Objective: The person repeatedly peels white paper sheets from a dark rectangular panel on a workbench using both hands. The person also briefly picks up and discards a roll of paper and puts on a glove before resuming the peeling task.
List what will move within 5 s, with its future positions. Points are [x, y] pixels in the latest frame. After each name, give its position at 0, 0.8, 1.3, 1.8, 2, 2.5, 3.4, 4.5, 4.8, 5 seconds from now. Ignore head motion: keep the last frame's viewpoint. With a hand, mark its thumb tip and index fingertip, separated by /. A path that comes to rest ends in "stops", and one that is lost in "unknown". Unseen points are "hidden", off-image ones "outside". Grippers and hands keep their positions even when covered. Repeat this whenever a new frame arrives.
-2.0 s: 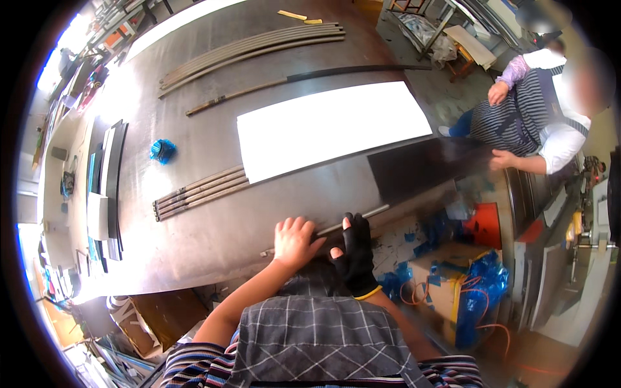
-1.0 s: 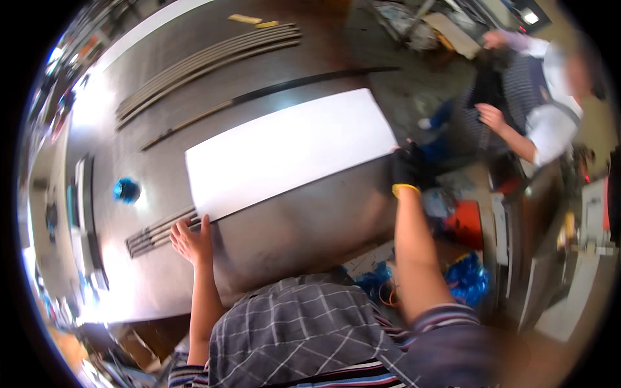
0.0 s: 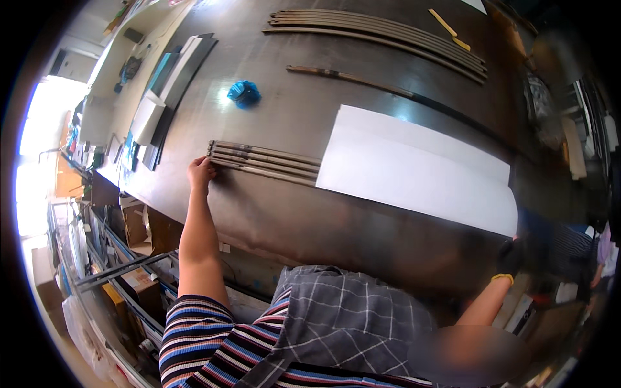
metal rod with black sheet attached: [318, 186] [315, 243] [303, 241] [303, 237] [302, 237] [300, 237] [298, 237] [314, 261] [311, 250] [304, 255]
white backing paper sheet: [422, 179] [400, 232] [387, 234] [359, 242] [358, 241] [354, 244] [350, 245] [447, 252] [516, 289] [536, 325]
left hand: [208, 159]/[209, 158] [272, 236]/[267, 226] [275, 235]/[266, 228] [272, 234]/[265, 224] [273, 233]/[265, 224] [275, 233]/[265, 226] [275, 233]/[265, 226] [383, 268]/[383, 262] [366, 273]/[362, 268] [360, 281]/[359, 271]
right hand: [515, 237]/[514, 240] [465, 256]/[484, 245] [283, 250]/[297, 229] [306, 237]/[313, 237] [307, 235]/[314, 236] [302, 236]/[312, 235] [303, 235]/[308, 234] [394, 255]/[416, 256] [522, 319]/[513, 323] [511, 315]/[514, 308]

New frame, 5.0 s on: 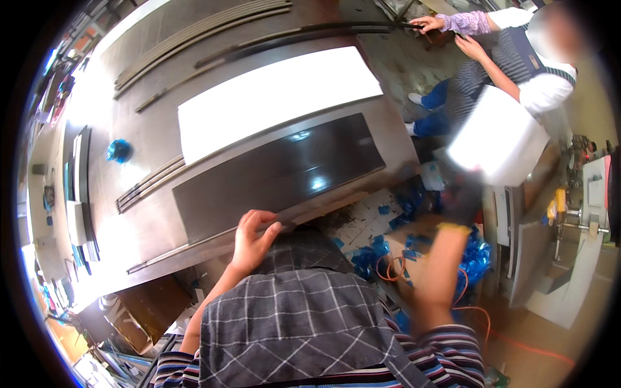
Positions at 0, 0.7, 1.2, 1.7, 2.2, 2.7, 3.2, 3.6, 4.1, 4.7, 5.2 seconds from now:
metal rod with black sheet attached: [215, 236] [236, 221] [232, 232] [222, 234] [222, 236] [223, 232] [224, 235] [229, 229] [219, 233] [331, 192] [295, 137]
white backing paper sheet: [497, 138] [86, 209] [91, 199] stops
left hand: [278, 227]/[273, 220] [97, 229]/[89, 234] [178, 255]/[172, 251] [172, 257]/[165, 253] [176, 258]/[166, 253] [176, 256]/[166, 248] [176, 259]/[165, 251] [181, 254]/[169, 246] [173, 255]/[164, 250] [269, 221]/[260, 214] [237, 170]/[215, 144]
right hand: [467, 157]/[466, 151] [281, 197]/[290, 171] [187, 253]/[194, 221] [290, 191]/[306, 165] [301, 187]/[320, 162] [201, 233]/[212, 200] [335, 167]/[353, 143] [169, 266]/[166, 241] [389, 145]/[406, 140] [333, 201]/[353, 178] [233, 160]/[244, 123]

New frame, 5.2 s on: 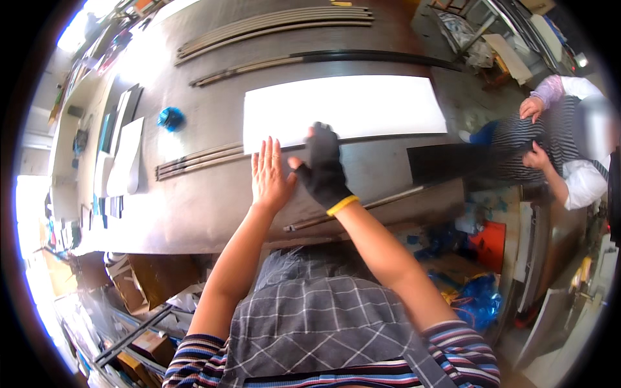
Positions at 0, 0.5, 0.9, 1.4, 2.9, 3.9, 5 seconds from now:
metal rod with black sheet attached: [350, 151] [325, 97] [308, 63] hidden hidden hidden hidden
metal rod with black sheet attached: [247, 155] [247, 155] [247, 159] [243, 158] [236, 233] hidden [254, 227]
white backing paper sheet: [344, 107] [344, 107] [341, 110] [333, 111] [318, 181] [313, 183] [415, 174]
left hand: [290, 172]/[274, 141] [237, 171]/[217, 162] [169, 183]/[154, 193] [162, 184]/[163, 185] [222, 238]/[212, 232] unknown
right hand: [292, 162]/[311, 129] [413, 125]/[433, 114] [447, 133]/[445, 140] [463, 131]/[462, 135] [255, 228]/[261, 220] [252, 220]/[260, 217] [459, 207]/[464, 205]

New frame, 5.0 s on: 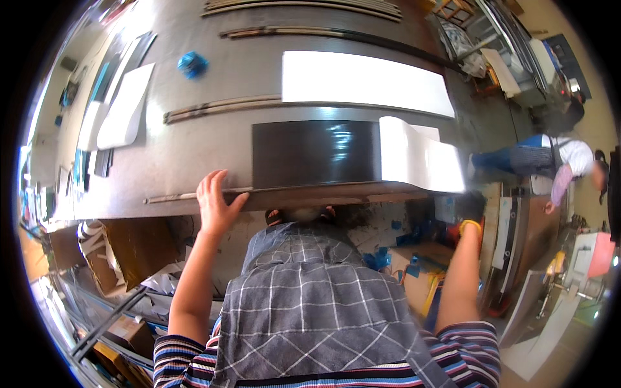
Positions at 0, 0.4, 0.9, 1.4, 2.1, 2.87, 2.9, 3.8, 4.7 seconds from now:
metal rod with black sheet attached: [270, 189] [258, 194] [258, 194] [278, 192] [272, 195] [253, 195] stops
white backing paper sheet: [422, 157] [391, 141] [484, 171] [116, 76] [113, 109] stops
left hand: [241, 190]/[229, 177] [388, 181]/[383, 172] [367, 187]/[363, 169] [104, 128]/[100, 130] [209, 203]/[202, 197] [196, 202]/[188, 195] [197, 202]/[188, 195] [195, 204]/[187, 193] [201, 203]/[191, 191]
right hand: [457, 192]/[460, 191] [394, 163]/[400, 154] [465, 185]/[461, 178] [329, 201]/[321, 198] [266, 196]/[289, 166] [433, 165]/[448, 160] [436, 165]/[451, 161] [401, 166]/[425, 156] [255, 188]/[273, 164]

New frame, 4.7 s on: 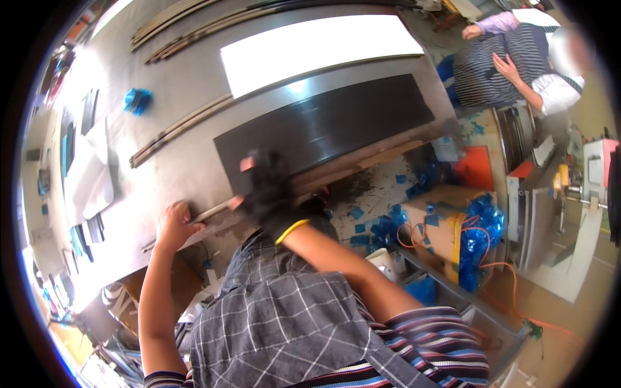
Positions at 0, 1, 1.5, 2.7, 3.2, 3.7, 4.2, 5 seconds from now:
metal rod with black sheet attached: [249, 197] [391, 122] hidden hidden hidden hidden hidden hidden
metal rod with black sheet attached: [238, 100] [238, 100] [238, 100] [254, 104] [250, 95] [248, 175] [235, 183] [249, 180]
white backing paper sheet: [320, 48] [320, 48] [320, 48] [320, 48] [330, 55] [321, 109] [307, 124] [325, 108]
left hand: [198, 228]/[184, 220] [323, 161]/[312, 154] [268, 114]/[251, 94] [143, 169]/[145, 171] [131, 186]/[131, 185] [143, 229]/[143, 227] [189, 216]/[184, 211] [225, 197]/[215, 193]
right hand: [241, 196]/[249, 166] [407, 132]/[423, 112] [298, 78]/[314, 53] [262, 124]/[267, 109] [337, 75]/[314, 82] [300, 154]/[311, 169] [385, 120]/[404, 99] [232, 215]/[223, 176]

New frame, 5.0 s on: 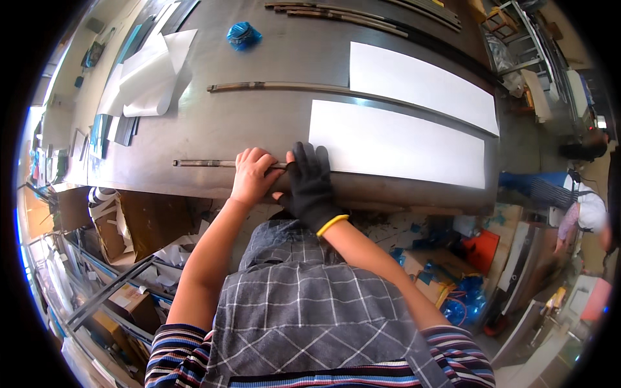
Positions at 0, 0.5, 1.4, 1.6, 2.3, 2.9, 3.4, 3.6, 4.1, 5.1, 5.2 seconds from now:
metal rod with black sheet attached: [312, 169] [308, 172] [313, 169] [310, 168] [285, 177] [285, 177] [289, 182] [299, 179] [313, 172] [288, 172] [289, 172]
white backing paper sheet: [403, 142] [396, 145] [398, 143] [397, 143] [428, 163] [549, 251] [239, 65] [142, 71] [145, 58] stops
left hand: [278, 172]/[272, 163] [273, 177]/[268, 167] [276, 174]/[270, 167] [275, 174]/[270, 166] [347, 168]/[343, 154] [392, 210]/[399, 172] [210, 109]/[212, 108] [143, 100]/[126, 102] [247, 171]/[241, 164] [227, 170]/[223, 162] [227, 170]/[222, 161]
right hand: [279, 192]/[291, 154] [313, 168]/[323, 164] [317, 162]/[325, 162] [306, 167]/[312, 167] [441, 195]/[455, 184] [544, 245]/[532, 238] [353, 197]/[350, 189] [383, 193]/[392, 179] [415, 175]/[435, 163] [469, 180]/[483, 181] [464, 179]/[481, 176]

